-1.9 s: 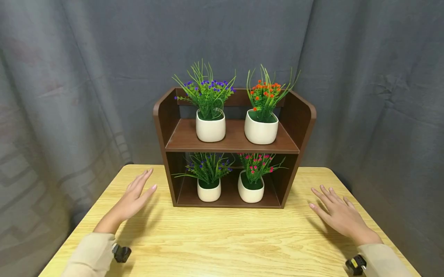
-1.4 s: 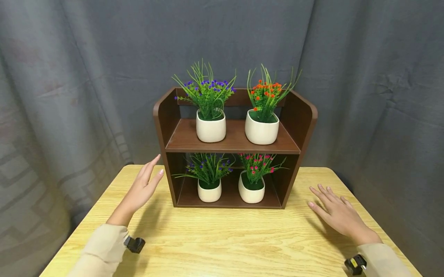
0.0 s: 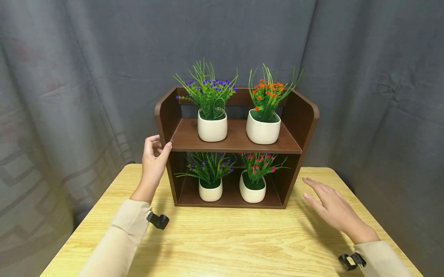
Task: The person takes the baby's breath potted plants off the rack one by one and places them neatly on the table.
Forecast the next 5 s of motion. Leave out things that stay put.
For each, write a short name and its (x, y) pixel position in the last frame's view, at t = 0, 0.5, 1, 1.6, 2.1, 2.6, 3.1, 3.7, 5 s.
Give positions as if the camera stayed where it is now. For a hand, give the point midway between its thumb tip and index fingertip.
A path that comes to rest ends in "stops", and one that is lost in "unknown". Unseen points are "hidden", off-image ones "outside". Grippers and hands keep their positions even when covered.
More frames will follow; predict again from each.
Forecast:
orange-flowered plant in white pot: (264, 115) (264, 115) (264, 115) (264, 115) (264, 115) (264, 115) (264, 116) (264, 116) (273, 127)
right hand: (308, 189) (306, 178) (297, 163) (285, 145) (281, 127) (279, 119) (272, 115) (268, 118) (277, 131)

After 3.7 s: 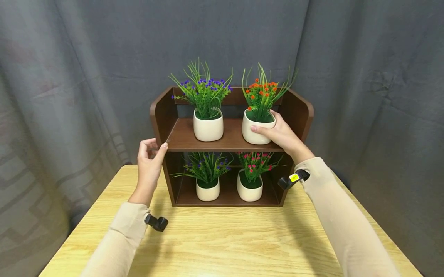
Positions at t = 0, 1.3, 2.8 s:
orange-flowered plant in white pot: (259, 115) (269, 126) (309, 154)
right hand: (264, 117) (273, 130) (308, 165)

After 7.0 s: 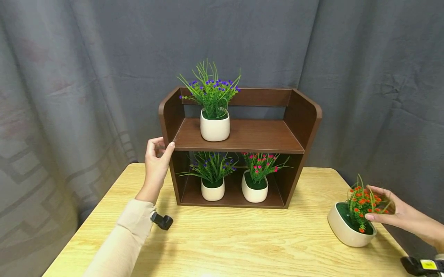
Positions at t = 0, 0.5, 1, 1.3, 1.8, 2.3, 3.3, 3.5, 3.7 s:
right hand: (375, 200) (363, 185) (338, 175) (321, 173) (290, 158) (263, 144) (231, 119) (228, 119) unknown

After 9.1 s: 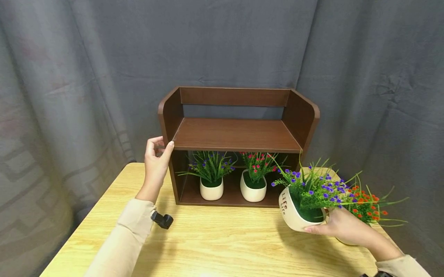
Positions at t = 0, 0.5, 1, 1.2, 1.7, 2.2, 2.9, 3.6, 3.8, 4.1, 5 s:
bright purple-flowered plant in white lettered pot: (307, 201) (309, 209) stops
right hand: (315, 217) (316, 223) (316, 224) (316, 223) (316, 222) (321, 227) (329, 203) (325, 175) (322, 167) (316, 155) (307, 142)

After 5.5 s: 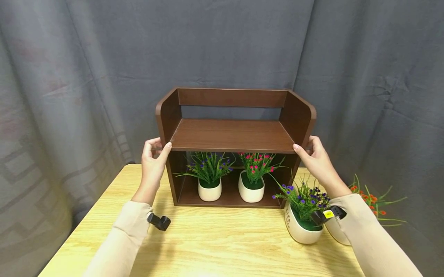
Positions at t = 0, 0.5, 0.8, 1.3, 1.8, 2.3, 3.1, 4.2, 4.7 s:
left hand: (166, 142) (163, 142) (167, 146) (195, 163) (220, 178) (238, 186) (251, 180) (253, 181) (254, 183)

